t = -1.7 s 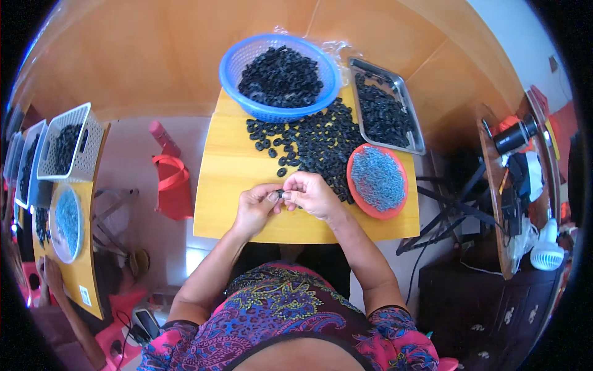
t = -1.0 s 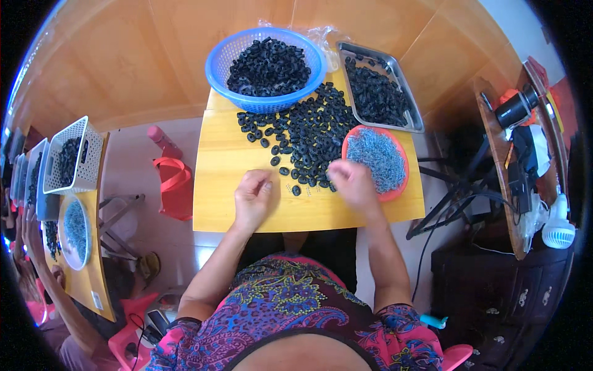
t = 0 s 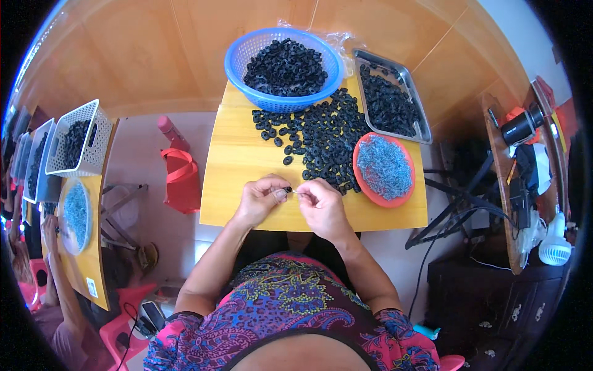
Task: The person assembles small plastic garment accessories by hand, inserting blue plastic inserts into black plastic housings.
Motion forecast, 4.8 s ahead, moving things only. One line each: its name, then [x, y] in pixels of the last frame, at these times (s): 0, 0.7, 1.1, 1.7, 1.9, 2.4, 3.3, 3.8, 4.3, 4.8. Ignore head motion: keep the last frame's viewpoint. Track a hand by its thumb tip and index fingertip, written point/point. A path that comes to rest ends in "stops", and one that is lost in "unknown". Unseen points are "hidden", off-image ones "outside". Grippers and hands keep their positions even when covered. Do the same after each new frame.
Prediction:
small black plastic insert: hidden hidden hidden hidden [304, 172] [303, 197] [295, 188] hidden hidden hidden
right hand: [305, 195]/[304, 191] [306, 177]/[309, 177] [315, 161]/[309, 158] [307, 167]/[305, 165] [307, 176]/[304, 175] [307, 196]/[300, 192] [298, 190]/[295, 186] [296, 195]/[295, 195] stops

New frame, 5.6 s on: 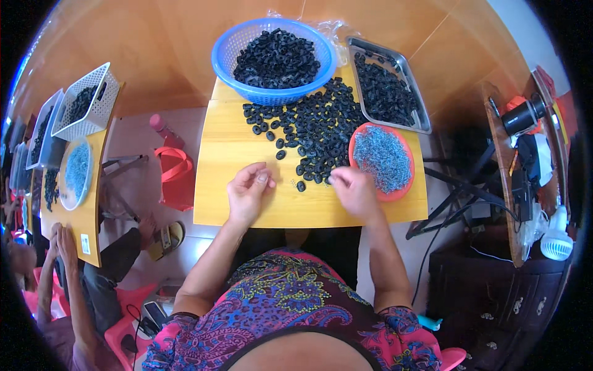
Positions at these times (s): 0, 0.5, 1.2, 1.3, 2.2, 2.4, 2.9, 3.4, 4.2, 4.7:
black oval plastic housing: [301, 185] [301, 185] [303, 187] [302, 187] [289, 180] [289, 183] [272, 163] [278, 170] [281, 172] [270, 165]
tiny silvery blue insert: hidden hidden [323, 181] [319, 186] [295, 181] [294, 181] hidden hidden hidden hidden
left hand: [267, 176]/[270, 167] [278, 175]/[281, 167] [302, 195]/[301, 186] [301, 194]/[302, 185] [287, 182]/[287, 174] [288, 185]/[289, 178] [268, 164]/[269, 159] [275, 173]/[276, 166] [275, 172]/[276, 167] [264, 166]/[267, 160]
right hand: [334, 180]/[334, 177] [299, 197]/[304, 186] [323, 183]/[321, 181] [321, 189]/[319, 186] [300, 183]/[299, 176] [300, 184]/[298, 176] [303, 156]/[303, 150] [316, 128]/[311, 123] [290, 131]/[279, 119] [324, 155]/[321, 143]

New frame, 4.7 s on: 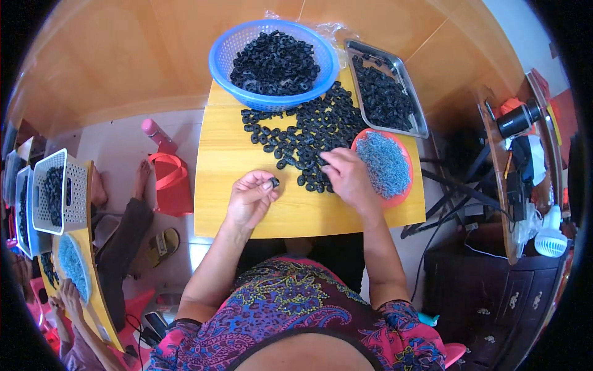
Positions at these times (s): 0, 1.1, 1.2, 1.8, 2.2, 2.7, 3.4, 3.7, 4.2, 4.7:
black oval plastic housing: [274, 183] [268, 178] [268, 178] [269, 178] [269, 178] [269, 180] [273, 197] [274, 195] [277, 191] [277, 191]
left hand: [268, 184]/[271, 178] [263, 182]/[266, 175] [263, 181]/[266, 175] [262, 180]/[265, 174] [265, 181]/[266, 175] [263, 182]/[266, 176] [267, 199]/[270, 193] [269, 196]/[271, 189] stops
right hand: [328, 168]/[325, 156] [336, 171]/[328, 155] [333, 175]/[315, 159] [335, 187]/[323, 172] [356, 181]/[354, 171] [317, 169]/[315, 158] [268, 158]/[267, 135] [276, 160]/[272, 142] [255, 87]/[257, 74] [257, 89]/[261, 80]

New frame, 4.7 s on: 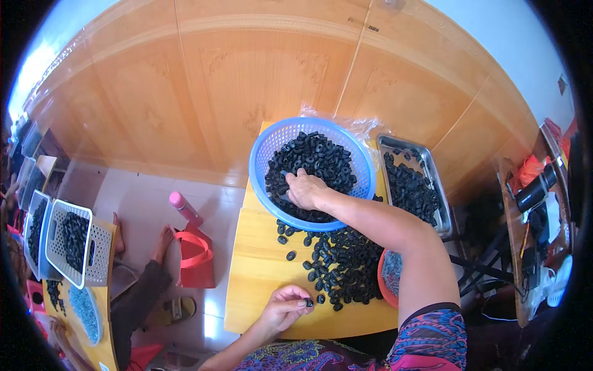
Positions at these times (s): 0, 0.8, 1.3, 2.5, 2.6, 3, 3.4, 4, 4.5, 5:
black oval plastic housing: [309, 302] [286, 285] [266, 260] [278, 258] [278, 259] [295, 302] [306, 310] [310, 309] stops
handful of black plastic parts: [296, 192] [344, 210] [305, 264] [309, 275] stops
left hand: [302, 304]/[304, 298] [281, 289]/[283, 282] [264, 263]/[265, 261] [277, 260]/[278, 258] [276, 260]/[278, 258] [290, 303]/[291, 296] [301, 312]/[305, 305] [304, 311]/[309, 305] [306, 310]/[309, 304] [308, 311]/[311, 307]
right hand: [292, 193]/[295, 181] [330, 209]/[329, 211] [285, 282]/[286, 278] [323, 305]/[321, 299] [319, 309]/[318, 304] [316, 313]/[315, 307] [317, 316]/[314, 310] [319, 311]/[318, 310] [318, 310]/[318, 311] [318, 316]/[319, 310]

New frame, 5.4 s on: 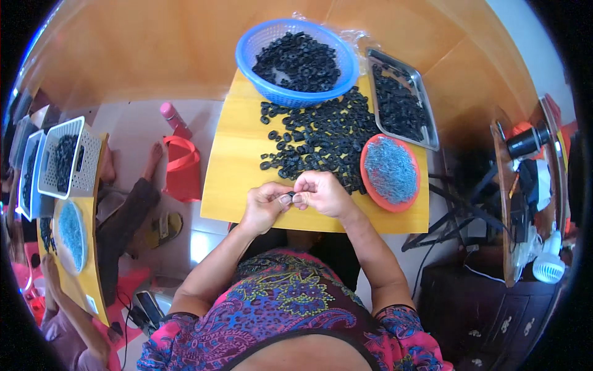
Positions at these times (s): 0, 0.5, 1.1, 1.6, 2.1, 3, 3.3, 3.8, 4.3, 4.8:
black oval plastic housing: hidden [319, 194] [319, 194] [306, 196] [293, 197] [271, 191] [270, 190] [291, 186] [293, 188] [295, 191]
left hand: [291, 198]/[292, 193] [284, 191]/[287, 180] [297, 205]/[301, 197] [315, 200]/[317, 196] [287, 197]/[293, 191] [266, 190]/[272, 184] [265, 190]/[270, 182] [288, 188]/[293, 184] [287, 190]/[294, 182] [292, 192]/[298, 186]
right hand: [293, 199]/[297, 196] [396, 120]/[393, 117] [370, 198]/[369, 193] [333, 196]/[336, 196] [305, 202]/[307, 202] [276, 158]/[272, 156] [271, 158]/[267, 158] [305, 185]/[302, 182] [302, 188]/[300, 187] [303, 191]/[303, 188]

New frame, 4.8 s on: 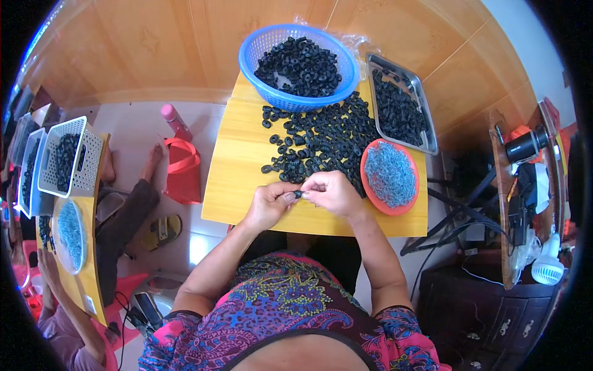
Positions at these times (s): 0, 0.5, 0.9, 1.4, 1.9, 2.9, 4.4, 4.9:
black oval plastic housing: [266, 169] [266, 169] [266, 169] [266, 169] [268, 169] [277, 183] [274, 177] [297, 196]
pinch of silvery blue inserts: hidden hidden hidden hidden [386, 176] [296, 188] hidden [304, 197]
left hand: [294, 195]/[300, 189] [294, 199]/[300, 195] [294, 195]/[295, 178] [282, 192]/[283, 181] [266, 177]/[267, 167] [272, 184]/[278, 178] [269, 178]/[275, 173] [300, 200]/[304, 194]
right hand: [305, 195]/[305, 191] [300, 198]/[301, 199] [316, 186]/[316, 189] [393, 154]/[392, 151] [388, 179]/[389, 171] [301, 189]/[294, 185] [308, 199]/[305, 192] [310, 199]/[311, 197]

